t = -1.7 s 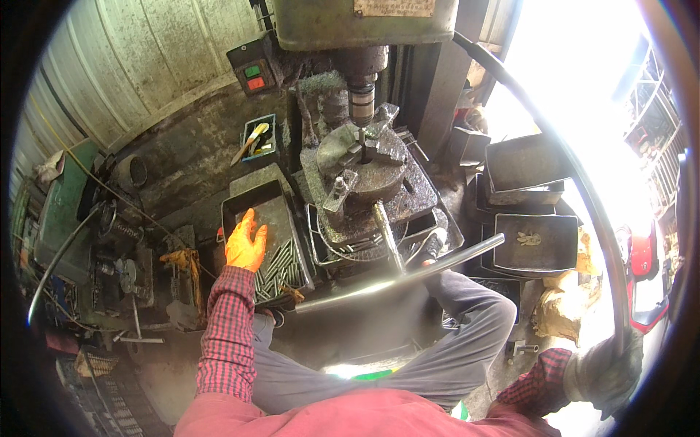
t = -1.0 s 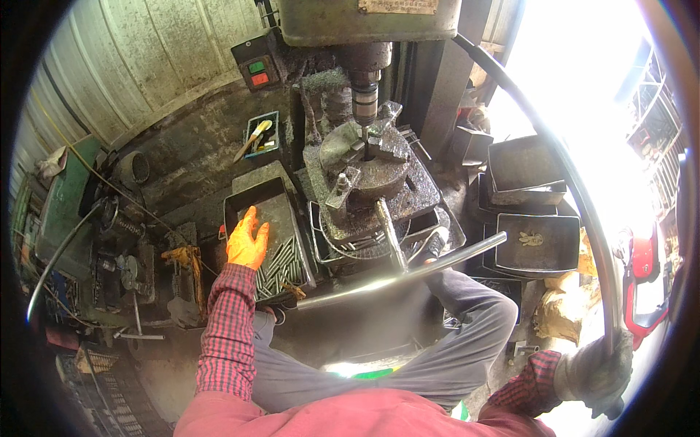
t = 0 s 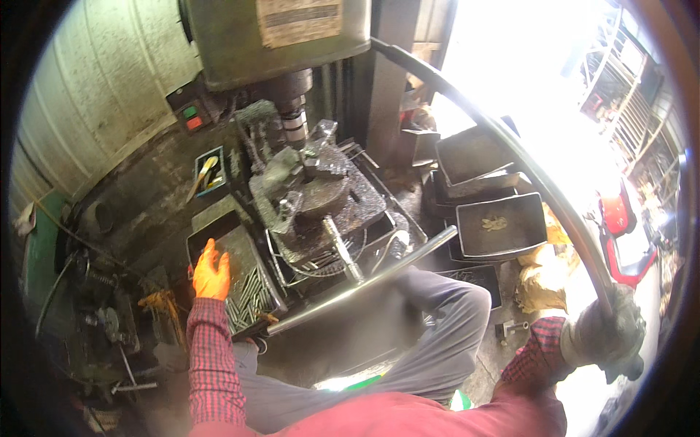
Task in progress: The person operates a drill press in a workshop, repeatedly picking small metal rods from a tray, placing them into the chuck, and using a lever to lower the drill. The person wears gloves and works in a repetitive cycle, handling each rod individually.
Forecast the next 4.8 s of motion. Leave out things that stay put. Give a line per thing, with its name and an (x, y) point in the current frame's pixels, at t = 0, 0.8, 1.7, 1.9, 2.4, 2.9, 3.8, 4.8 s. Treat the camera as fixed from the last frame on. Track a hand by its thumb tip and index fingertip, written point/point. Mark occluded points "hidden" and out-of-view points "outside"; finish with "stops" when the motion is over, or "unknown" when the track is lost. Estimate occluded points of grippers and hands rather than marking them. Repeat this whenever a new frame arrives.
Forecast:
long metal drill feed lever: (525, 156) (539, 144) (552, 125) (560, 120) (572, 112) (548, 93) stops
small metal rod: (303, 166) (303, 166) (303, 166) (303, 166) (303, 166) (303, 166) (302, 156) (262, 156)
left hand: (225, 258)/(210, 241) (225, 256)/(211, 239) (225, 255)/(209, 238) (224, 254)/(209, 237) (224, 254)/(208, 237) (315, 313)/(314, 287) (307, 161)/(298, 161) (266, 159)/(263, 154)
right hand: (640, 342)/(618, 356) (646, 263)/(643, 281) (664, 242)/(672, 256) (668, 240)/(677, 247) (668, 217)/(679, 203) (472, 204)/(437, 203) (338, 307)/(349, 273) (417, 341)/(409, 316)

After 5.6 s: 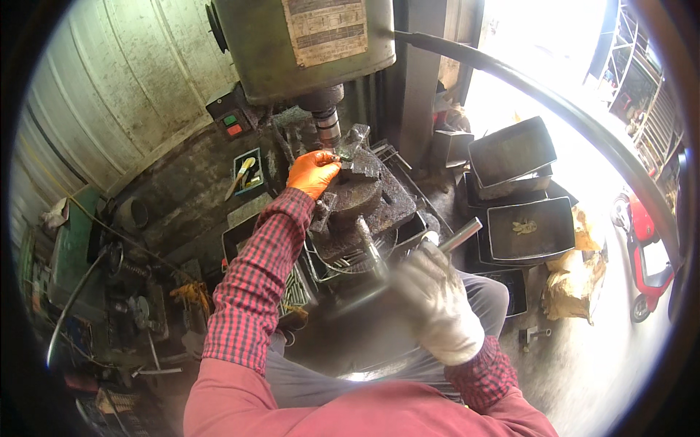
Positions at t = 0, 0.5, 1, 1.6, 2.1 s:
left hand: (339, 165)/(336, 161) (339, 163)/(337, 160) (340, 162)/(338, 159) (229, 186)/(210, 177) (225, 187)/(223, 184)
right hand: (415, 309)/(403, 276) (364, 305)/(366, 269) (345, 328)/(330, 295) (427, 235)/(448, 240) (436, 236)/(452, 237)

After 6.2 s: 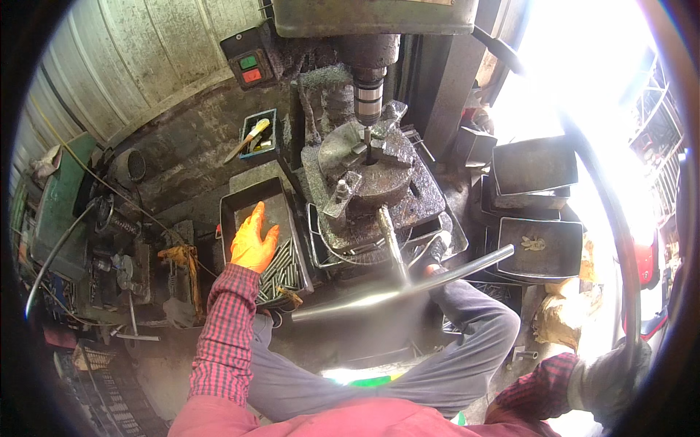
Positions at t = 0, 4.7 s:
left hand: (274, 230)/(260, 204) (255, 220)/(251, 227)

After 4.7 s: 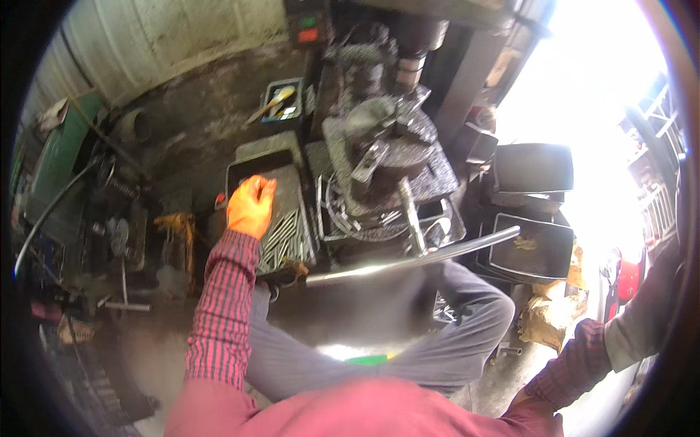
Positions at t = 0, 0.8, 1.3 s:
left hand: (272, 183)/(265, 191) (359, 277)/(363, 242) (372, 275)/(383, 257)

